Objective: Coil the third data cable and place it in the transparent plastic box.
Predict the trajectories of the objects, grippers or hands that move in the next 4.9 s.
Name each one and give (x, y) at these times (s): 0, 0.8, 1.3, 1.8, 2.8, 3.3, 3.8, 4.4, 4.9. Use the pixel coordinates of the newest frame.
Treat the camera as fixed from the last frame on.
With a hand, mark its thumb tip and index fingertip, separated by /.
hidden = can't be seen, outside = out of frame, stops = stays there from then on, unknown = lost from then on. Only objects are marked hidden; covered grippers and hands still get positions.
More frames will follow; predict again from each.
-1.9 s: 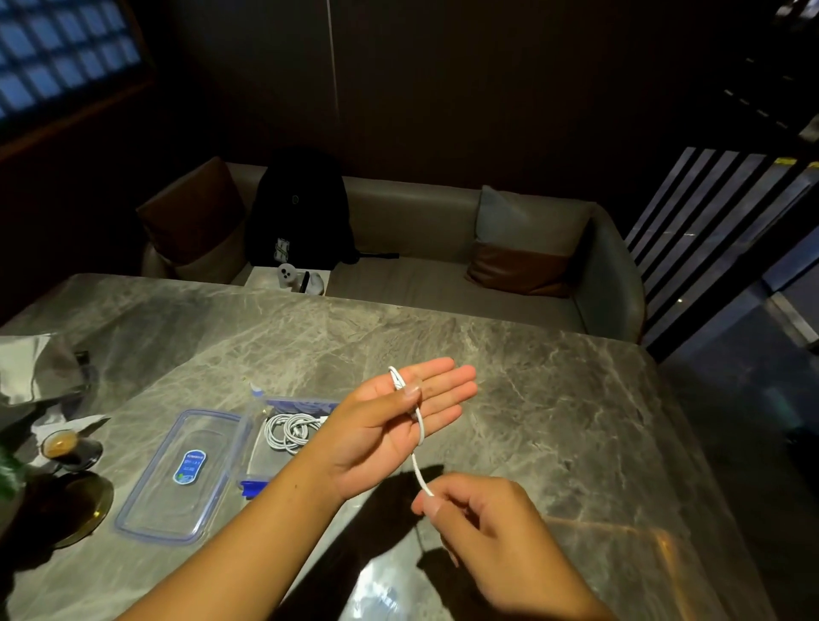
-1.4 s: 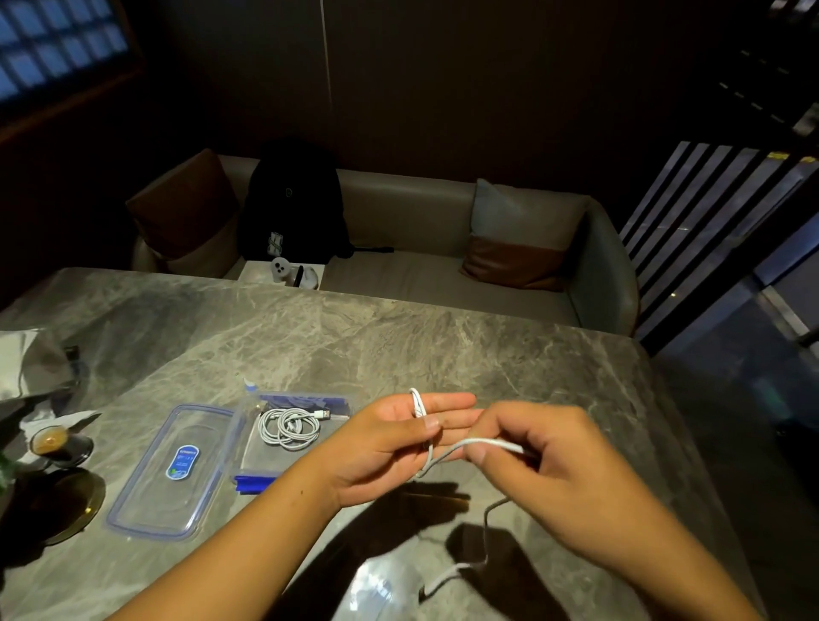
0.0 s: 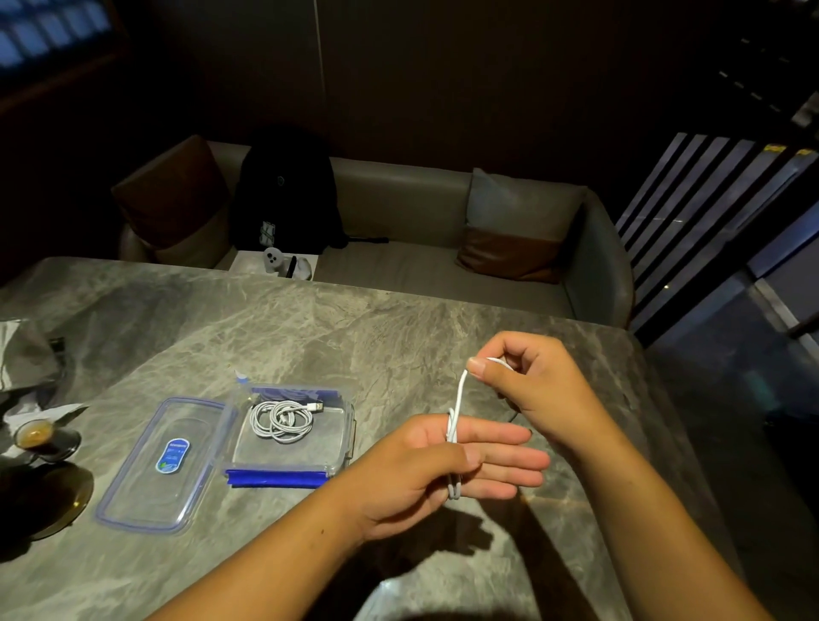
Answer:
white data cable: (454, 439) (429, 418) (410, 395) (411, 437) (452, 440) (434, 428) (420, 411) (407, 414) (416, 431)
left hand: (488, 450)/(529, 432) (453, 398)/(495, 377) (427, 372)/(457, 349) (435, 416)/(467, 397) (486, 441)/(531, 427) (468, 417)/(513, 398) (438, 383)/(481, 366) (429, 393)/(459, 378) (439, 418)/(468, 397)

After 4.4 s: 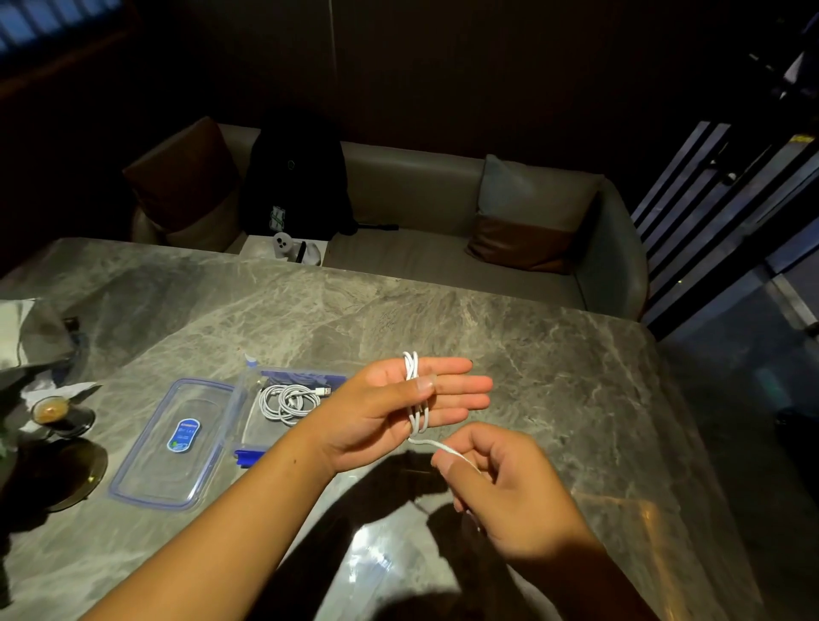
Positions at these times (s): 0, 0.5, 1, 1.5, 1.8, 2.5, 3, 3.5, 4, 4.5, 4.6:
white data cable: (417, 399) (427, 416) (447, 433) (462, 428) (460, 431) (456, 422) (457, 424) (468, 446) (451, 440) (443, 431) (444, 432)
left hand: (440, 379)/(470, 365) (450, 404)/(479, 385) (476, 433)/(517, 419) (495, 426)/(519, 432) (491, 428)/(526, 434) (465, 385)/(511, 438) (470, 389)/(486, 426) (463, 408)/(463, 409) (450, 391)/(443, 398) (437, 378)/(436, 391) (433, 382)/(435, 393)
right hand: (438, 452)/(440, 474) (483, 420)/(505, 427) (488, 378)/(492, 376) (470, 355)/(465, 349) (464, 358)/(457, 354) (467, 359)/(459, 361) (480, 376)/(480, 380) (489, 379)/(491, 384) (474, 387)/(470, 385) (447, 435)/(434, 408) (446, 444)/(431, 408)

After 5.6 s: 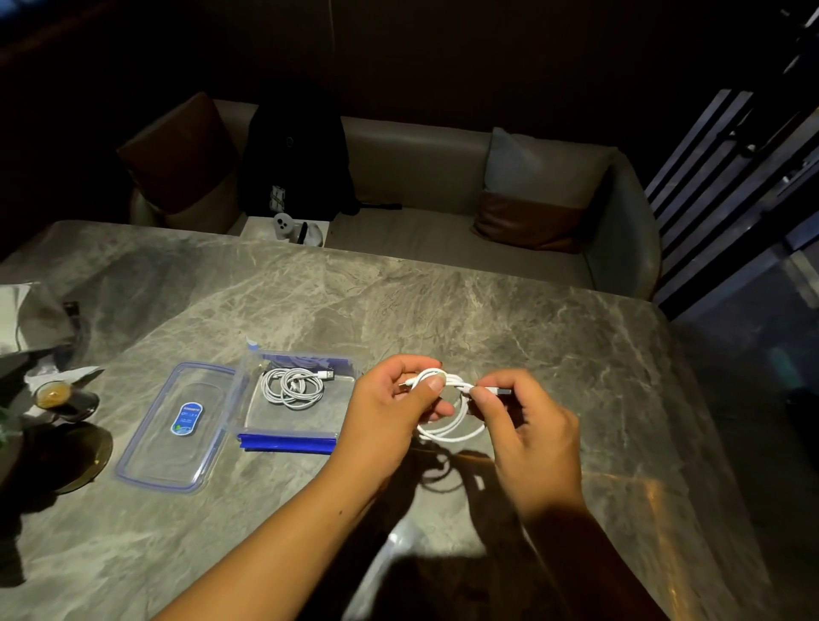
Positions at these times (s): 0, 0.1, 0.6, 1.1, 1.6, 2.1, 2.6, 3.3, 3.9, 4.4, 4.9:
white data cable: (448, 405) (447, 404) (435, 399) (436, 409) (434, 405) (411, 395) (328, 387) (317, 391) (316, 396) (316, 394) (309, 389)
left hand: (436, 378)/(441, 367) (432, 377)/(437, 367) (425, 376)/(430, 361) (425, 381)/(438, 370) (418, 378)/(434, 388) (389, 384)/(405, 382) (302, 385)/(306, 380) (283, 383)/(279, 379) (289, 391)/(280, 386) (278, 390)/(279, 382) (284, 395)/(285, 379)
right hand: (479, 389)/(475, 395) (480, 390)/(476, 401) (490, 384)/(486, 400) (452, 424)/(439, 405) (448, 417)/(446, 413) (428, 395)/(419, 397) (338, 383)/(330, 391) (326, 392)/(315, 396) (324, 384)/(329, 397) (315, 383)/(327, 394) (305, 391)/(325, 374)

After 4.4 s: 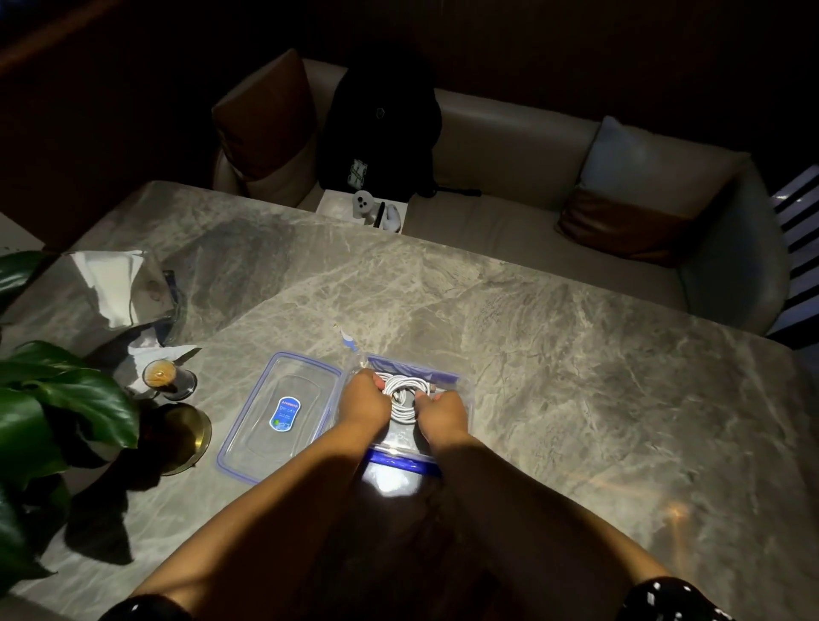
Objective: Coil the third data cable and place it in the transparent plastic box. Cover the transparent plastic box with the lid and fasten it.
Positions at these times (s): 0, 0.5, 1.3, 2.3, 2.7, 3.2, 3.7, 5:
clear lid with blue rim and label: (282, 417) (282, 417) (282, 417) (283, 419) (284, 416) (268, 421) (309, 408) (387, 400)
left hand: (380, 397)/(384, 389) (404, 413)/(404, 394) (392, 466)/(393, 428) (245, 477)/(232, 436) (254, 460)/(241, 430) (232, 457)/(209, 436) (271, 459)/(273, 447) (318, 396)/(321, 367)
right hand: (416, 393)/(425, 405) (428, 413)/(444, 394) (424, 470)/(445, 418) (278, 493)/(300, 458) (275, 481)/(291, 442) (285, 477)/(299, 426) (350, 453)/(374, 400) (447, 411)/(454, 393)

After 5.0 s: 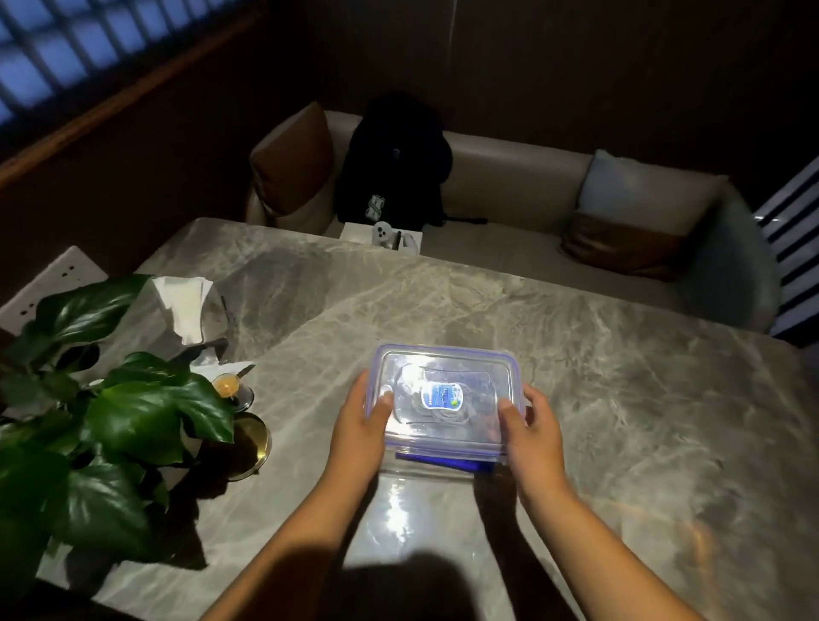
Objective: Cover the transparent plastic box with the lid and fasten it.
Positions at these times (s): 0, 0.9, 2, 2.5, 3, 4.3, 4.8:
clear lid with blue rim and label: (443, 398) (457, 401) (456, 402) (463, 405) (480, 403) (509, 401) (512, 400)
transparent plastic box with blue clips: (444, 420) (444, 420) (451, 418) (459, 419) (475, 413) (500, 410) (503, 409)
left hand: (390, 391)/(387, 367) (411, 393)/(397, 380) (407, 393)/(408, 390) (417, 408)/(403, 410) (469, 452)/(471, 466) (471, 415)/(461, 405) (474, 412)/(472, 389)
right hand: (503, 402)/(507, 386) (507, 421)/(499, 403) (507, 415)/(505, 405) (510, 417)/(512, 408) (510, 415)/(528, 435) (531, 433)/(544, 435) (536, 430)/(540, 412)

